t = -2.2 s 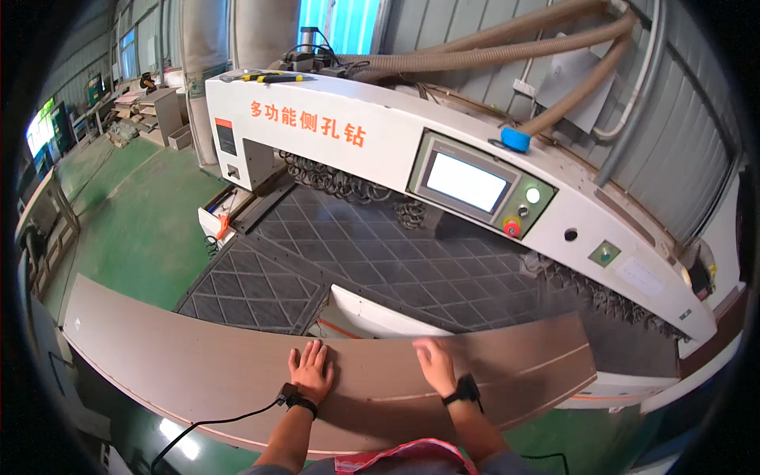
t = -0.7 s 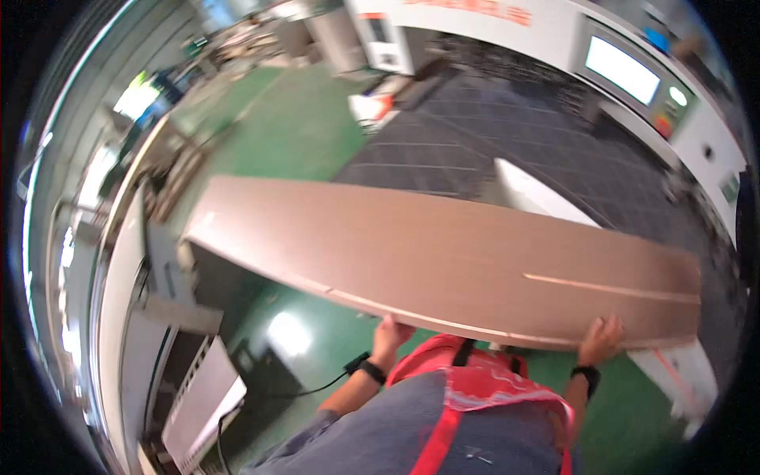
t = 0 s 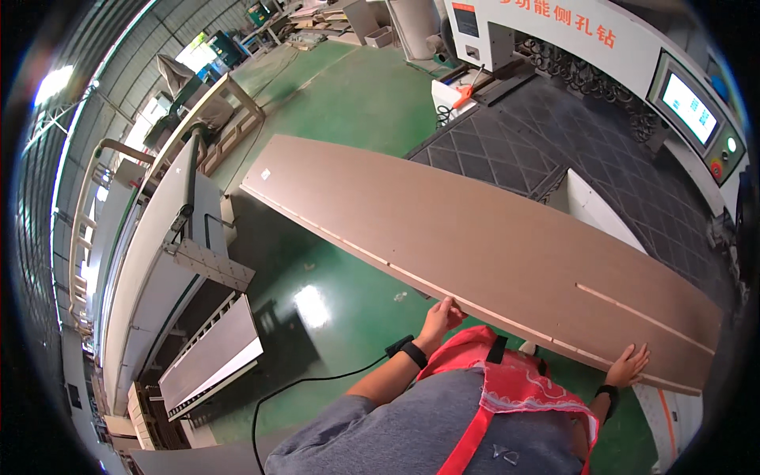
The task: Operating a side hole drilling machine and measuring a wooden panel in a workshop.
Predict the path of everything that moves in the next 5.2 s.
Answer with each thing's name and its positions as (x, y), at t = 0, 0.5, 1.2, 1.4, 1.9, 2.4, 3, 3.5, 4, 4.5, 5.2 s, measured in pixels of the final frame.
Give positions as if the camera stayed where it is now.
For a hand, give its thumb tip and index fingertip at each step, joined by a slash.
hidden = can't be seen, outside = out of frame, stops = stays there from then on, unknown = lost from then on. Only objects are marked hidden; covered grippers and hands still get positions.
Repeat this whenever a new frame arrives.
long brown grooved wooden panel: (499, 252) (533, 263) (563, 272) (564, 274) (555, 270) (540, 268) (538, 251) (532, 261) (551, 275) stops
blue tape measure: hidden hidden hidden hidden hidden hidden hidden (704, 205) (614, 355) (578, 369) (596, 420)
left hand: (447, 296)/(458, 306) (445, 290)/(447, 299) (448, 295)/(446, 305) (436, 309)/(433, 284) (450, 298)/(469, 269) (486, 332)/(504, 290) (515, 318)/(530, 287) (502, 323)/(527, 289) (517, 307)/(529, 279) (578, 360)/(583, 352) (611, 364)/(613, 359)
right hand: (632, 347)/(646, 346) (624, 341)/(635, 337) (620, 350)/(635, 356) (616, 353)/(632, 358) (615, 354)/(633, 356) (664, 311)/(678, 302) unknown

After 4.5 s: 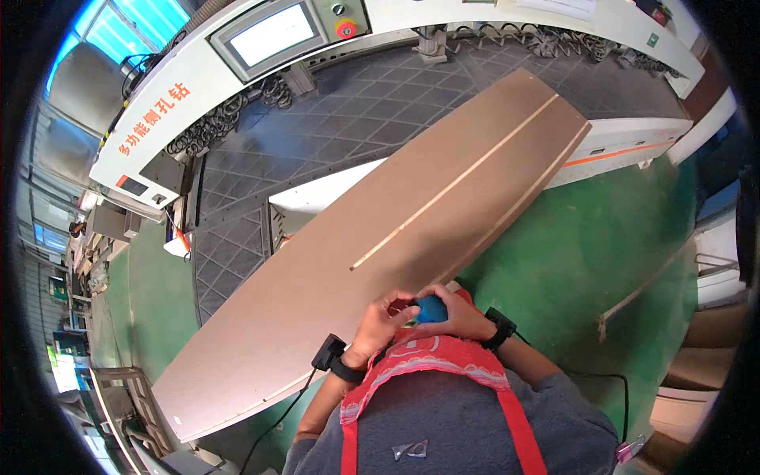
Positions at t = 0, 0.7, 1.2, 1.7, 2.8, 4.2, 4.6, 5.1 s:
blue tape measure: (430, 310) (514, 293) (526, 237) (455, 210) (442, 230) (378, 167) stops
left hand: (416, 311)/(415, 297) (452, 269)/(448, 264) (460, 299)/(455, 299) (470, 283)/(472, 282) (450, 250)/(443, 253) (462, 267)/(470, 267) stops
right hand: (419, 327)/(422, 296) (505, 303)/(499, 289) (519, 239)/(521, 235) (452, 220)/(450, 218) (441, 228)/(437, 227) (382, 170)/(381, 166) (380, 174)/(376, 168) (380, 175)/(375, 170)

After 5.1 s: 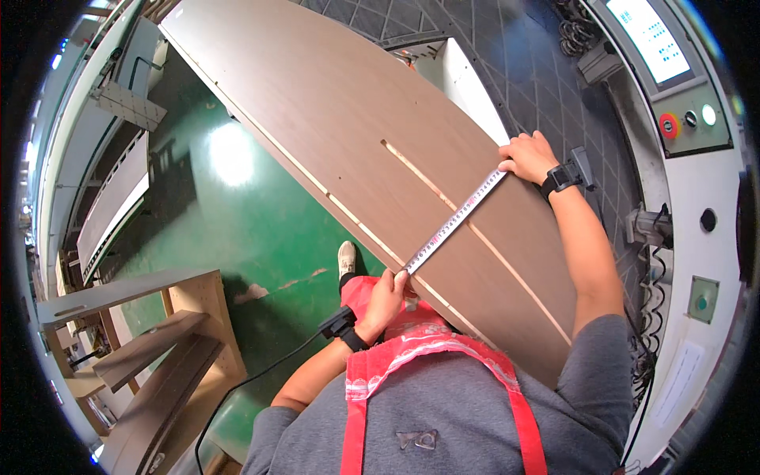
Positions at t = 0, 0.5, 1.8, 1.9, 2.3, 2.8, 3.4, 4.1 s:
blue tape measure: (511, 164) (511, 165) (508, 168) (509, 168) (512, 170) (471, 244) (645, 188) hidden
left hand: (403, 271)/(399, 282) (404, 265)/(401, 276) (403, 266)/(402, 276) (403, 266)/(402, 276) (400, 266)/(400, 275) (390, 271)/(386, 282) (385, 275)/(384, 281) (339, 277)/(339, 280)
right hand: (503, 169)/(507, 162) (501, 167)/(505, 161) (496, 168)/(502, 162) (496, 168)/(501, 162) (498, 168)/(502, 162) (441, 238)/(444, 225) (703, 147)/(703, 147) (648, 94)/(647, 83)

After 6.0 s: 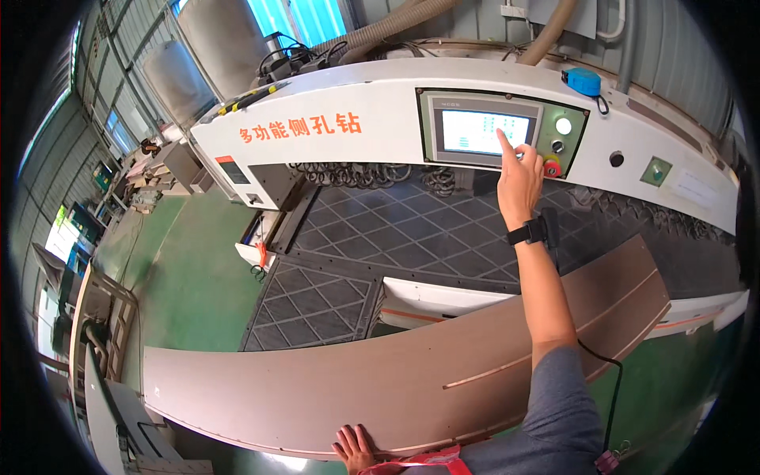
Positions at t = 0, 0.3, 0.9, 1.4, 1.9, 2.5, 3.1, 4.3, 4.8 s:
right hand: (511, 158)/(498, 131) (512, 160)/(499, 131) (493, 164)/(485, 142) (481, 172)/(463, 148) (482, 171)/(465, 145) (481, 162)/(466, 136) (487, 175)/(472, 149) (514, 181)/(506, 153) (520, 178)/(512, 150)

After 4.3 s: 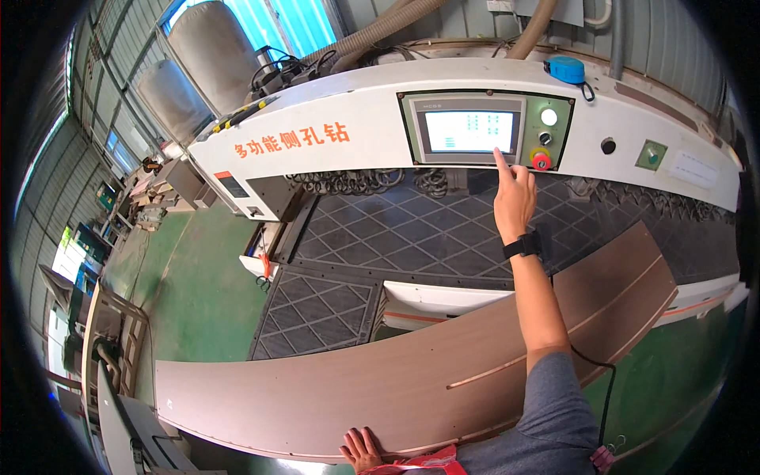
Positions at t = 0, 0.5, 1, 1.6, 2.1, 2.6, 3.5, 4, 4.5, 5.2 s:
long brown grooved wooden panel: (398, 389) (398, 389) (398, 389) (398, 389) (398, 389) (398, 389) (368, 408) (335, 409) (392, 400) (412, 448)
right hand: (507, 178)/(496, 150) (513, 174)/(502, 146) (510, 175)/(500, 148) (512, 173)/(502, 146) (464, 186)/(467, 183) (447, 178)/(455, 177) (445, 410)/(443, 411) (453, 451)/(452, 450) (458, 424)/(458, 414) (460, 465)/(467, 444)

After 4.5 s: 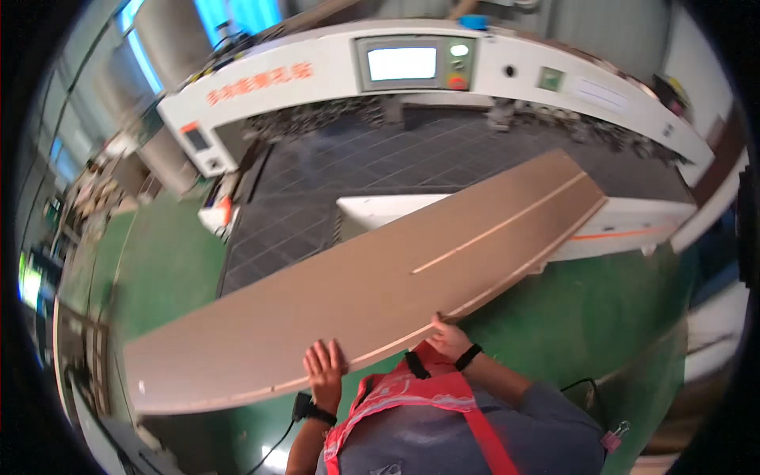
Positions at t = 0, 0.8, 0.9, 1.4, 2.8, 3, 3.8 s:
long brown grooved wooden panel: (368, 291) (403, 293) (404, 292) (377, 282) (363, 380) (355, 394) (417, 368)
left hand: (334, 362)/(333, 341) (304, 384)/(312, 355) (294, 379)/(306, 346) (259, 350)/(283, 312) (256, 409)/(216, 396) (268, 424)/(230, 418) (255, 442)/(242, 446)
right hand: (433, 324)/(430, 318) (450, 326)/(448, 314) (449, 323)/(443, 313) (440, 277)/(429, 271) (420, 365)/(418, 358) (445, 357)/(443, 350) (433, 433)/(429, 442)

